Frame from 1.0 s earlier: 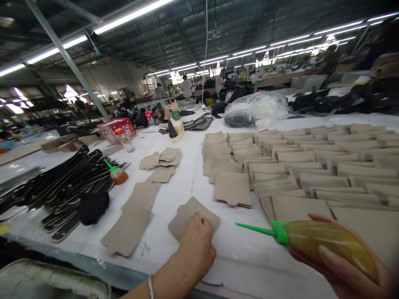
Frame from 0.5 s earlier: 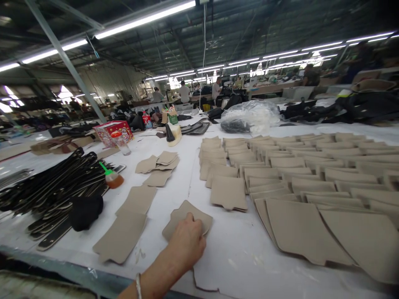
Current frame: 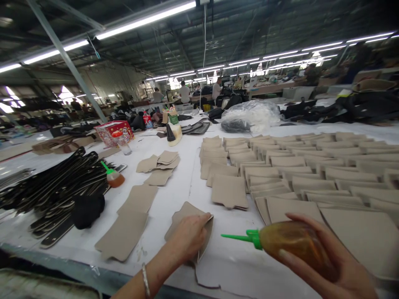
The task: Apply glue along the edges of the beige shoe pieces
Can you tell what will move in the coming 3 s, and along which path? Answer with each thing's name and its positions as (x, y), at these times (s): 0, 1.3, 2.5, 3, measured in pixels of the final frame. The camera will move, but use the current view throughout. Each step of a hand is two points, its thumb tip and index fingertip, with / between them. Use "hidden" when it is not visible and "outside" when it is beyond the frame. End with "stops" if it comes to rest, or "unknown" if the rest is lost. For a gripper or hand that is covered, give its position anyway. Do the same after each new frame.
amber glue bottle with green nozzle: (290, 243) (249, 223) (246, 249) (246, 246)
right hand: (274, 241)/(282, 217) (243, 227)/(248, 208) (241, 249)/(246, 227) (241, 250)/(246, 228)

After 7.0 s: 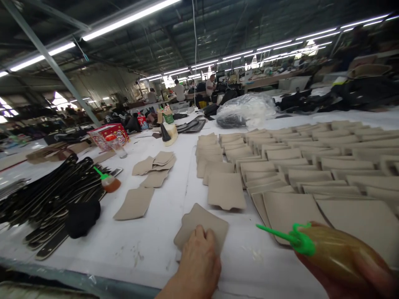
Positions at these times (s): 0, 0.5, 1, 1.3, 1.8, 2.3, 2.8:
amber glue bottle with green nozzle: hidden hidden (275, 238) (259, 233) (263, 231) (264, 237) (266, 240)
left hand: (213, 260)/(214, 243) (211, 244)/(214, 228) (208, 238)/(222, 221) (209, 237)/(222, 222) (212, 240)/(220, 222) stops

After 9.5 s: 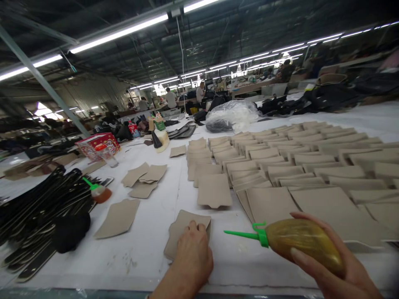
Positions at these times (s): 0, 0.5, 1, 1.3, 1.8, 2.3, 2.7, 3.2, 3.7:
amber glue bottle with green nozzle: hidden (273, 220) (266, 226) (265, 227) (270, 230) (275, 233) (281, 231) (293, 228) (294, 231)
left hand: (200, 246)/(203, 235) (217, 234)/(218, 227) (224, 225)/(227, 236) (221, 225)/(221, 229) unknown

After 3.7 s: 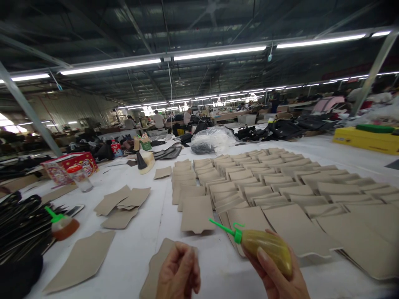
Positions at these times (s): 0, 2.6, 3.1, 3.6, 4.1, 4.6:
amber glue bottle with green nozzle: (263, 248) (285, 256) (269, 254) (255, 259) (233, 255) (222, 253)
right hand: (260, 246)/(268, 232) (292, 248)/(283, 240) (270, 250)/(267, 232) (250, 258)/(253, 235) (226, 259)/(233, 237) (218, 260)/(218, 237)

